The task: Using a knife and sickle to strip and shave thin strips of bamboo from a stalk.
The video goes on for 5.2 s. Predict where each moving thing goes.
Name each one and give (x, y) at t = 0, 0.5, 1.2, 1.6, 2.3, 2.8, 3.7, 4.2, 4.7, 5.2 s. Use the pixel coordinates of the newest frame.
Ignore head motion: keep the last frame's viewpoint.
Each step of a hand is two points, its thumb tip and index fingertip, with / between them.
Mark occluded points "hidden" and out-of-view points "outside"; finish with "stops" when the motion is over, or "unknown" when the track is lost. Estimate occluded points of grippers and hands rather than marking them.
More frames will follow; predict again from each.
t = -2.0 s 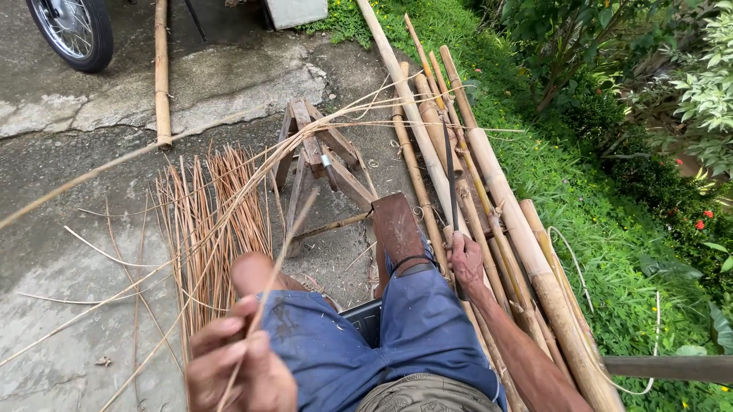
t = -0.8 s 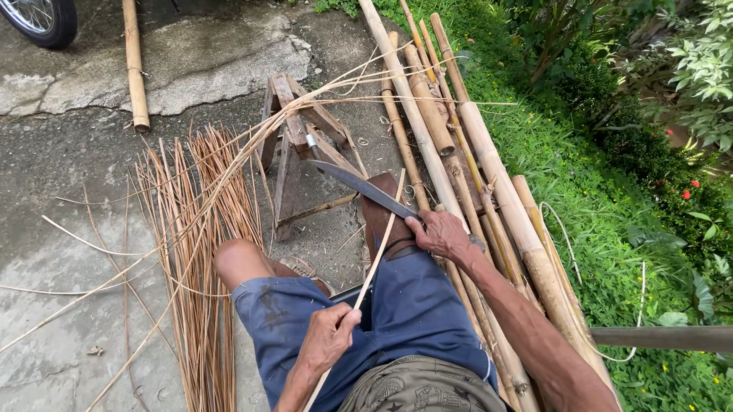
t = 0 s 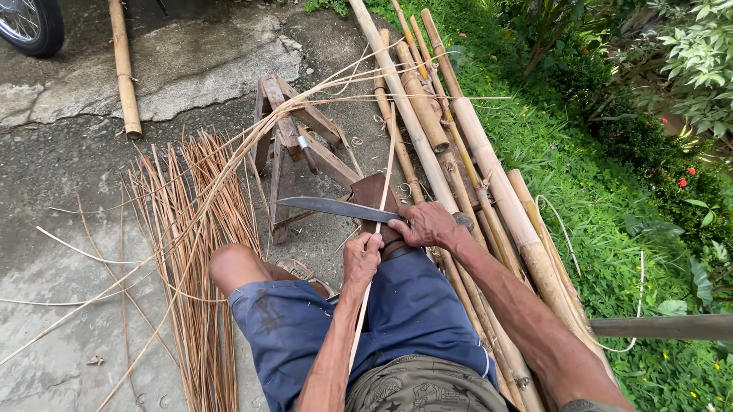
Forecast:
long knife with dark wooden handle: (366, 213) (367, 211) (366, 210) (380, 193) (377, 194) (375, 193) (378, 190) (376, 182) (368, 212) (367, 214)
thin pale shaved bamboo strip: (371, 269) (367, 285) (362, 310) (334, 334) (363, 271) (359, 277) (354, 319) (356, 275) (373, 238) (373, 238)
left hand: (378, 234)/(381, 247) (374, 261)/(374, 270) (363, 313)/(361, 325) (338, 355)/(341, 362) (370, 245)/(373, 258) (362, 270)/(359, 262) (347, 346)/(355, 353) (352, 288)/(358, 296) (377, 222)/(378, 233) (374, 234)/(378, 242)
right hand: (391, 223)/(405, 221) (390, 223)/(406, 221) (389, 222)/(403, 220) (403, 212)/(410, 212) (398, 214)/(416, 222) (398, 215)/(413, 222) (398, 211)/(414, 223) (399, 206)/(411, 217) (390, 222)/(410, 221) (388, 224)/(410, 223)

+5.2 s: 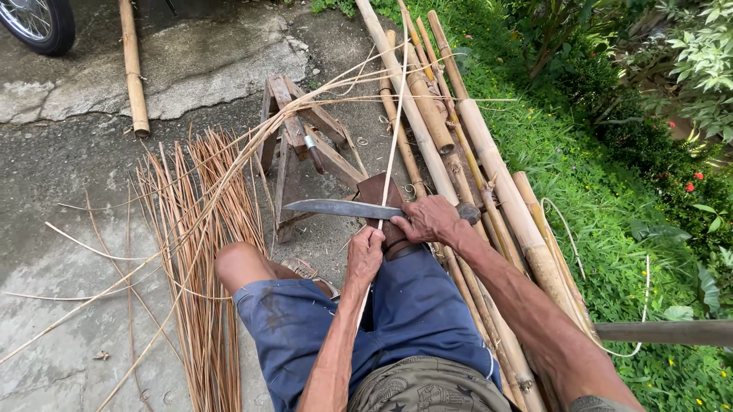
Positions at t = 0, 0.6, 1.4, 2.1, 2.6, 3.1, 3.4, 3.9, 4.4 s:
long knife with dark wooden handle: (372, 211) (373, 204) (369, 200) (382, 190) (377, 207) (374, 203) (375, 208) (377, 198) (380, 202)
thin pale shaved bamboo strip: (378, 235) (374, 261) (362, 301) (369, 288) (374, 262) (373, 267) (368, 280) (360, 329) (258, 329)
left hand: (379, 230)/(383, 239) (372, 261)/(374, 268) (343, 378)/(343, 369) (372, 274)/(377, 275) (383, 229)/(380, 238) (375, 262)/(373, 269) (369, 284)/(365, 291) (358, 351)/(352, 359) (266, 388)/(275, 389)
right hand: (394, 221)/(416, 220) (391, 215)/(410, 216) (391, 212)/(402, 211) (400, 206)/(409, 211) (394, 218)/(416, 219) (394, 217)/(412, 218) (394, 219)/(412, 219) (396, 212)/(410, 219) (400, 217)/(414, 217)

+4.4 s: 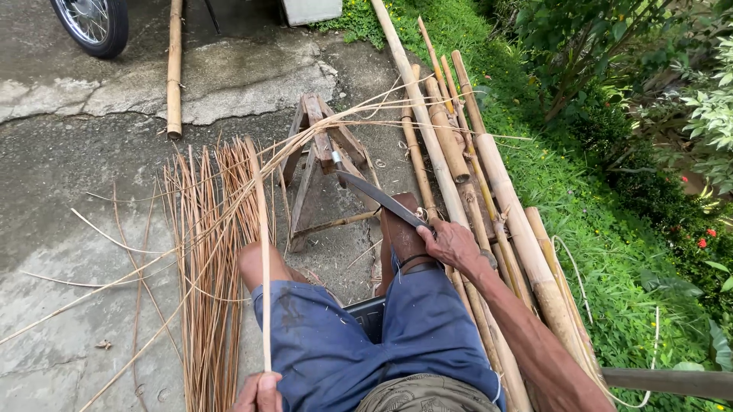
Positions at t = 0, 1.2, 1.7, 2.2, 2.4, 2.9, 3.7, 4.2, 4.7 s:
long knife with dark wooden handle: (401, 212) (393, 354) stops
thin pale shaved bamboo strip: (267, 320) (469, 211) (417, 216) (435, 268) (467, 322) (441, 333) (548, 253) (720, 241) (671, 205)
left hand: (268, 380)/(276, 382) (468, 216)/(470, 203) (376, 260)/(374, 246) (245, 283)/(259, 279) (235, 246)/(253, 241) (251, 177)/(267, 167) (459, 163)/(478, 152) (541, 132)/(611, 104) (425, 239)/(441, 210)
right hand: (421, 228)/(434, 231) (364, 302)/(349, 280) (484, 185)/(471, 186) (644, 232)/(638, 227) (604, 271)/(594, 274) unknown

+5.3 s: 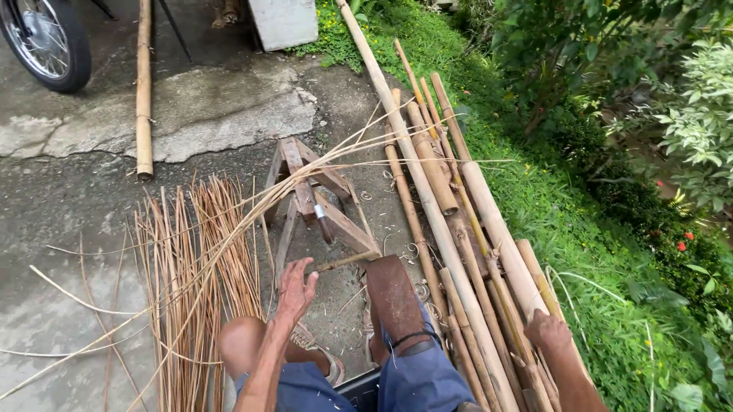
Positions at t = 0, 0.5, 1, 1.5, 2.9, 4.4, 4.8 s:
curved sickle with metal collar: (318, 211) (318, 211) (331, 216) (325, 187) (463, 189) (454, 318) (459, 183)
long thin bamboo strip with brown end: hidden hidden (312, 221) (301, 222) (392, 269) (416, 279) (419, 258)
left hand: (315, 277)/(311, 260) (285, 246)/(275, 227) (298, 237)/(302, 241) (299, 237)/(303, 244) (340, 368)/(348, 374) (413, 309)/(420, 320) (398, 405)/outside
right hand: (536, 314)/(541, 310) (383, 268)/(386, 258) (339, 236)/(343, 238) (333, 206)/(338, 211) (433, 187)/(435, 192) (405, 268)/(423, 267) (420, 169)/(438, 175)

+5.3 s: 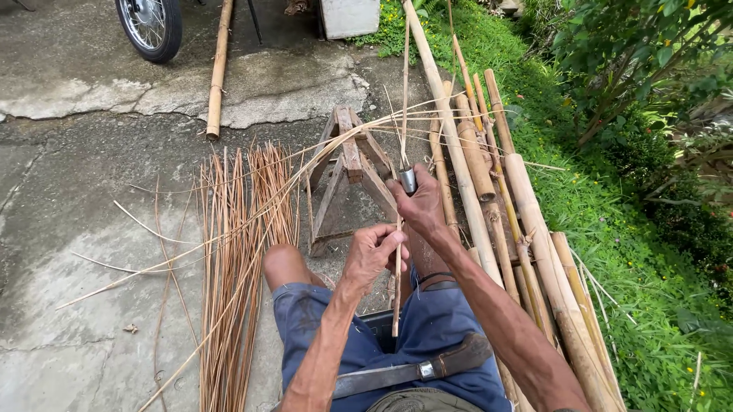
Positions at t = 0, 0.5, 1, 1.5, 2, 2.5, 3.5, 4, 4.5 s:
curved sickle with metal collar: (407, 172) (409, 152) (412, 148) (411, 165) (404, 175) (403, 174) (421, 188) (397, 232) (450, 217)
long thin bamboo strip with brown end: (404, 143) (409, 127) (415, 117) (421, 128) (416, 130) (403, 138) (445, 193) (424, 205) (389, 240)
left hand: (400, 236)/(404, 244) (393, 297)/(400, 285) (398, 306)/(401, 282) (402, 305)/(406, 276) (407, 301)/(408, 272) (400, 275)/(409, 286) (328, 253)/(324, 243) (357, 245)/(363, 228) (380, 276)/(387, 273)
right hand: (388, 183)/(405, 186) (390, 163)/(404, 168) (392, 166)/(404, 171) (392, 180)/(400, 184) (389, 189)/(401, 194) (385, 191)/(396, 196) (399, 191)/(401, 200) (385, 232)/(385, 227) (447, 235)/(439, 215)

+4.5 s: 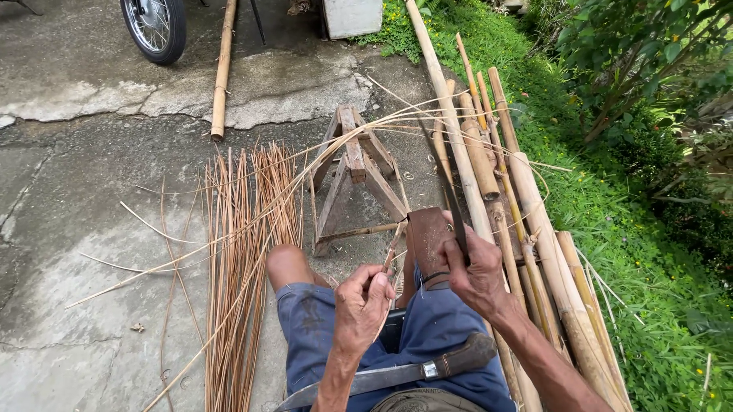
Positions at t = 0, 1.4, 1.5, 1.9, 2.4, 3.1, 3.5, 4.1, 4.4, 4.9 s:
curved sickle with metal collar: (456, 217) (421, 241) (404, 269) (444, 236) (500, 211) (432, 190) (414, 194) (404, 269) (428, 247) (420, 271)
long thin bamboo strip with brown end: (395, 240) (400, 253) (402, 240) (393, 252) (216, 42) (407, 217) (406, 208) (424, 217) (429, 224) (433, 225)
left hand: (386, 276)/(392, 273) (391, 277)/(392, 267) (392, 277)/(393, 265) (384, 246)/(382, 244) (181, 158)/(186, 151) (381, 283)/(386, 260) (409, 295)/(414, 299) (398, 274)/(401, 279) (399, 279)/(403, 284) (391, 288)/(393, 292)
right hand: (453, 236)/(446, 215) (437, 258)/(425, 232) (435, 268)/(419, 243) (449, 242)/(444, 228) (486, 215)/(478, 213) (412, 194)/(412, 206) (413, 199)/(407, 211) (427, 279)/(411, 257) (441, 262)/(432, 245) (441, 282)/(435, 268)

